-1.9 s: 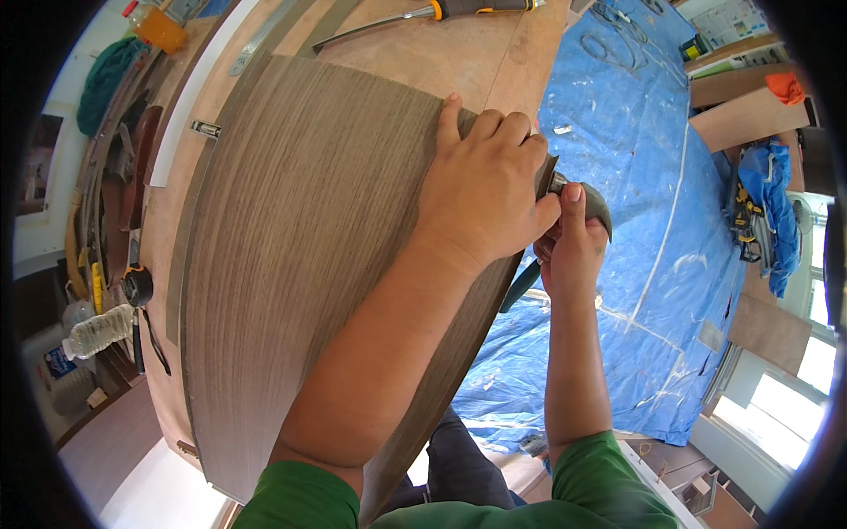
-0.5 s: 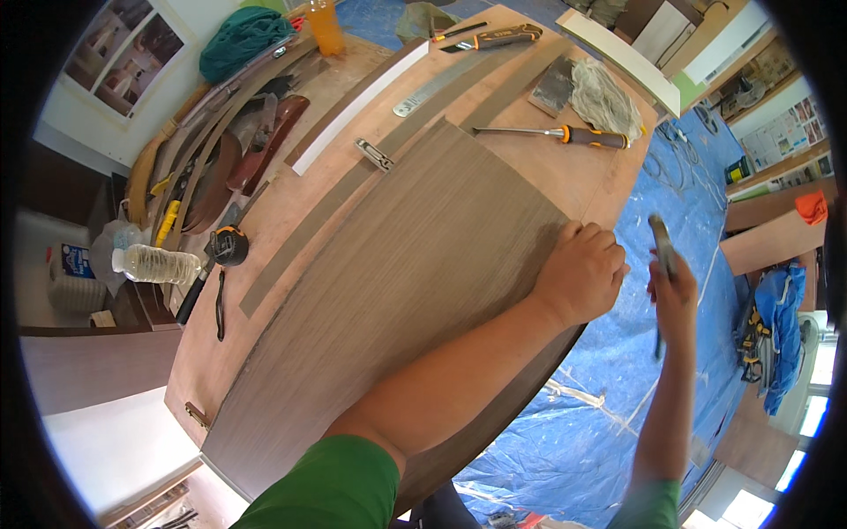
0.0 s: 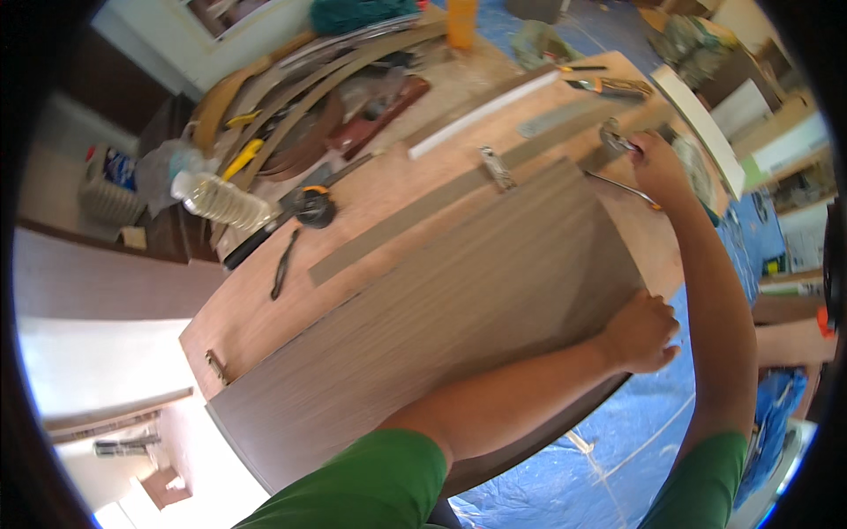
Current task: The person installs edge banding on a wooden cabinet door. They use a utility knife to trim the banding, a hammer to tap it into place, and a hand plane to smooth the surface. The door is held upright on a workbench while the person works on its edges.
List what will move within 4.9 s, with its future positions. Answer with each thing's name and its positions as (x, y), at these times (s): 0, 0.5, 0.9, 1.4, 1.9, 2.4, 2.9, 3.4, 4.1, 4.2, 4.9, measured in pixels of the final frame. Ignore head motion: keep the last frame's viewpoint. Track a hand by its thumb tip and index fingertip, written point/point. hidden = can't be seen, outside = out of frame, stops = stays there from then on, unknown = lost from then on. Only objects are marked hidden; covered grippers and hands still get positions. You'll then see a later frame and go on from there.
claw hammer with teal handle: (625, 144) (622, 134) stops
reddish-brown wooden hand plane: (380, 116) (380, 116) (372, 120) (401, 22) (723, 479) (582, 527) (545, 522) outside outside outside (683, 294)
left hand: (672, 350)/(657, 344) (679, 350)/(672, 336) (689, 345)/(691, 326) (671, 346)/(670, 336) (671, 318)/(665, 308) (416, 500)/(440, 463) unknown
right hand: (634, 153)/(627, 145) (627, 124)/(616, 111) (386, 139)/(358, 120) (414, 50)/(400, 16) (721, 514)/(757, 472) outside/(611, 521) outside/(568, 510) outside outside outside (671, 293)/(685, 309)

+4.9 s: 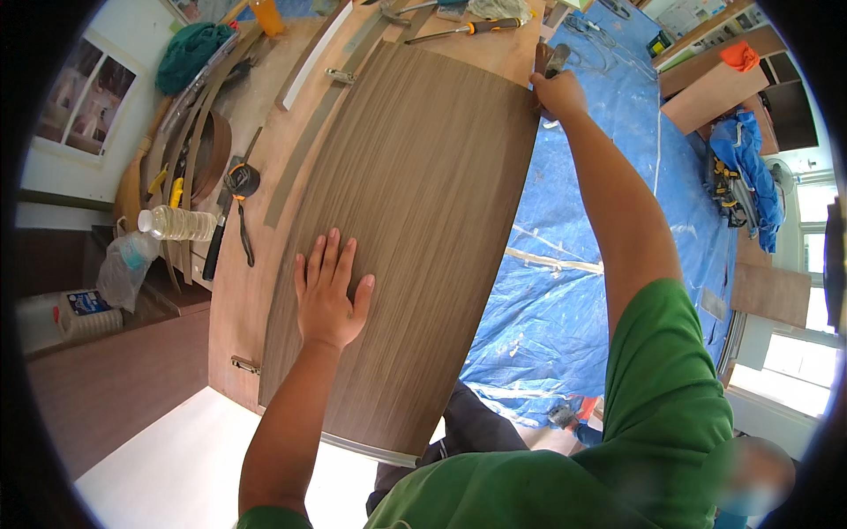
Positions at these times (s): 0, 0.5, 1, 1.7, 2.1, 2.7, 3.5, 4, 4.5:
reddish-brown wooden hand plane: (547, 74) (552, 82) (544, 96) (532, 206) (498, 298) (469, 469) (571, 102) (564, 95) (551, 145)
right hand: (534, 76)/(559, 84) (538, 84)/(561, 89) (529, 98)/(560, 102) (509, 212)/(546, 216) (475, 308)/(510, 314) (461, 475)/(471, 461) (553, 87)/(577, 100) (546, 80)/(565, 86) (539, 117)/(567, 126)

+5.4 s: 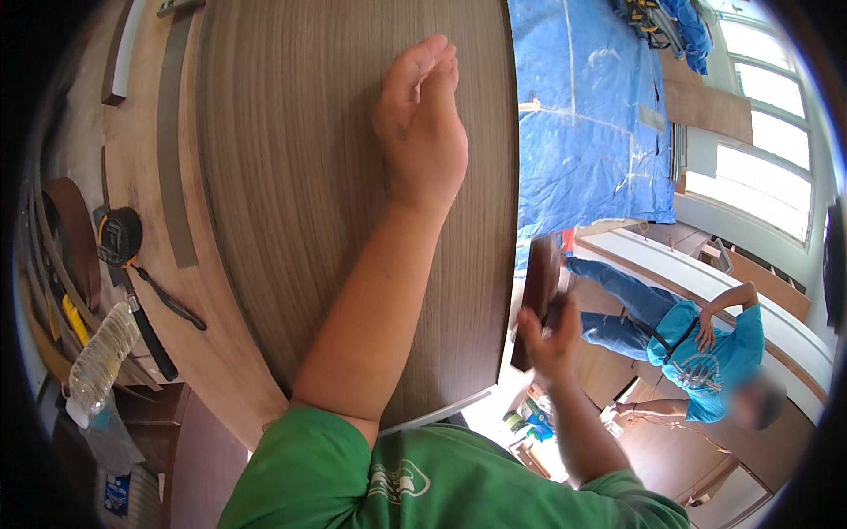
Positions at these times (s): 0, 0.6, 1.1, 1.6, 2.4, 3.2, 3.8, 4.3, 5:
reddish-brown wooden hand plane: (539, 299) outside outside (525, 104) (540, 12) (527, 91) (512, 164) (510, 375) (578, 300)
left hand: (447, 65)/(450, 44) (455, 68)/(455, 48) (455, 65)/(453, 45) (440, 52)/(442, 34) (455, 65)/(452, 45) (461, 63)/(457, 43) (427, 35)/(442, 19) (437, 38)/(448, 22) (428, 55)/(438, 33)
right hand: (521, 309)/(549, 292) outside outside (505, 107)/(542, 110) (523, 2)/(549, 19) outside (501, 132)/(533, 127) (495, 387)/(521, 369) (610, 296)/(563, 278)

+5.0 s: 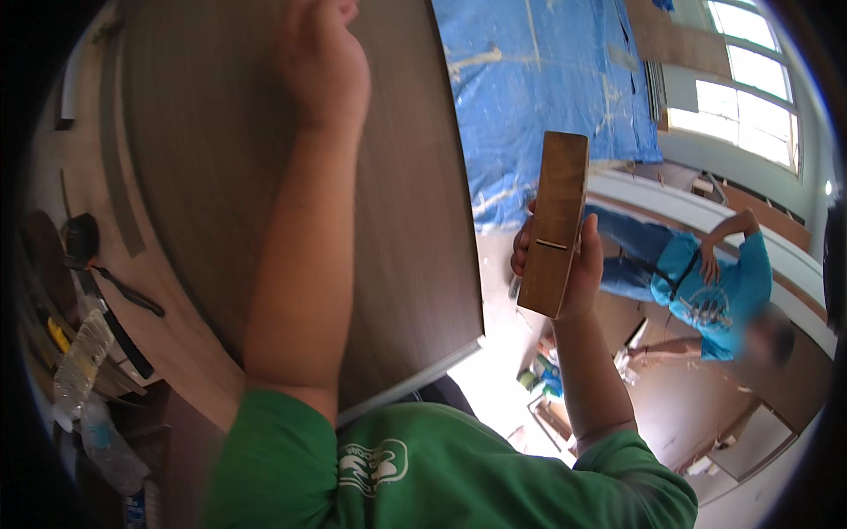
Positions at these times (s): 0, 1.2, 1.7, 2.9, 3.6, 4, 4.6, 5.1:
reddish-brown wooden hand plane: (555, 225) outside outside outside outside outside (486, 231) (492, 66)
left hand: outside (376, 0)/outside outside outside outside outside outside outside
right hand: (591, 215)/(533, 203) outside outside outside outside outside (464, 250)/(496, 226) (475, 65)/(497, 71)

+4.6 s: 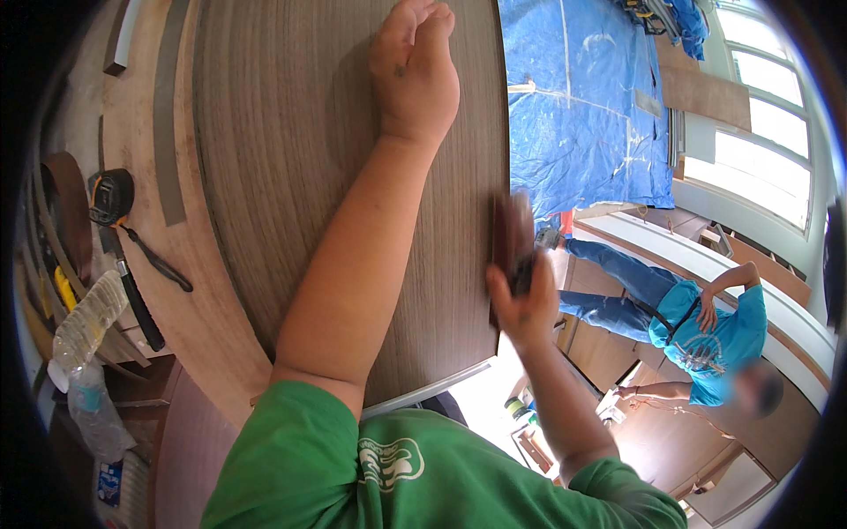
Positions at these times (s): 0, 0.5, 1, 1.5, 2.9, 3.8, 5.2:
reddish-brown wooden hand plane: (512, 258) (540, 107) outside outside outside (492, 17) outside
left hand: (436, 9)/outside (444, 24)/(435, 5) (458, 35)/(443, 11) (450, 29)/(437, 7) (445, 32)/(440, 10) (448, 24)/(442, 5) (466, 40)/(448, 14)
right hand: (491, 272)/(522, 254) (527, 105)/(542, 112) outside outside outside (477, 17)/(512, 21) outside

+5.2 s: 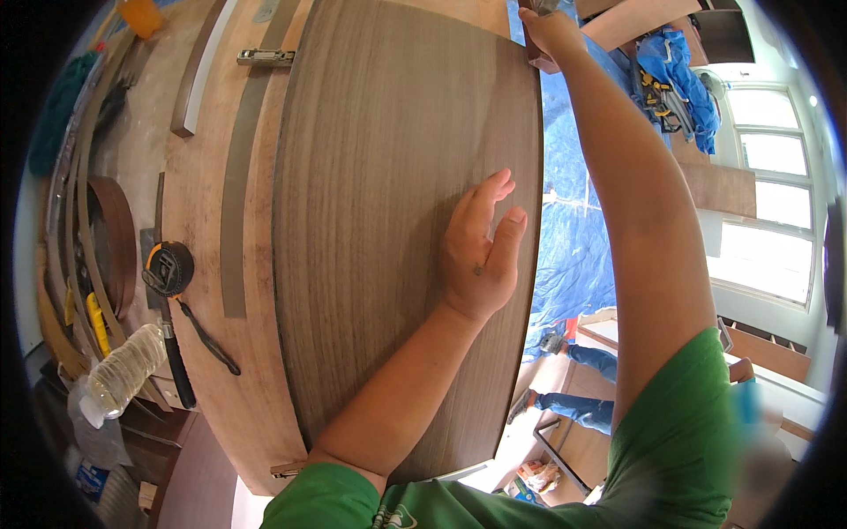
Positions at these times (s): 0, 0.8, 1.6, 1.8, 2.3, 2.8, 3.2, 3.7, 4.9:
reddish-brown wooden hand plane: (536, 29) (540, 156) (505, 412) (502, 456) (561, 466) (570, 434) (571, 408) (574, 408) (599, 395)
left hand: (516, 211)/(504, 177) (499, 189)/(497, 160) (493, 163)/(497, 141) (491, 162)/(496, 139) (469, 164)/(476, 132) (553, 469)/(547, 423) (563, 434)/(556, 413) (572, 427)/(565, 402) (600, 414)/(583, 390)
right hand: (521, 14)/(537, 21) (526, 154)/(556, 158) (486, 427)/(518, 413) (488, 465)/(513, 451) (581, 471)/(555, 445) (568, 456)/(560, 433) (565, 427)/(562, 418) (591, 429)/(593, 421) (579, 419)/(583, 413)

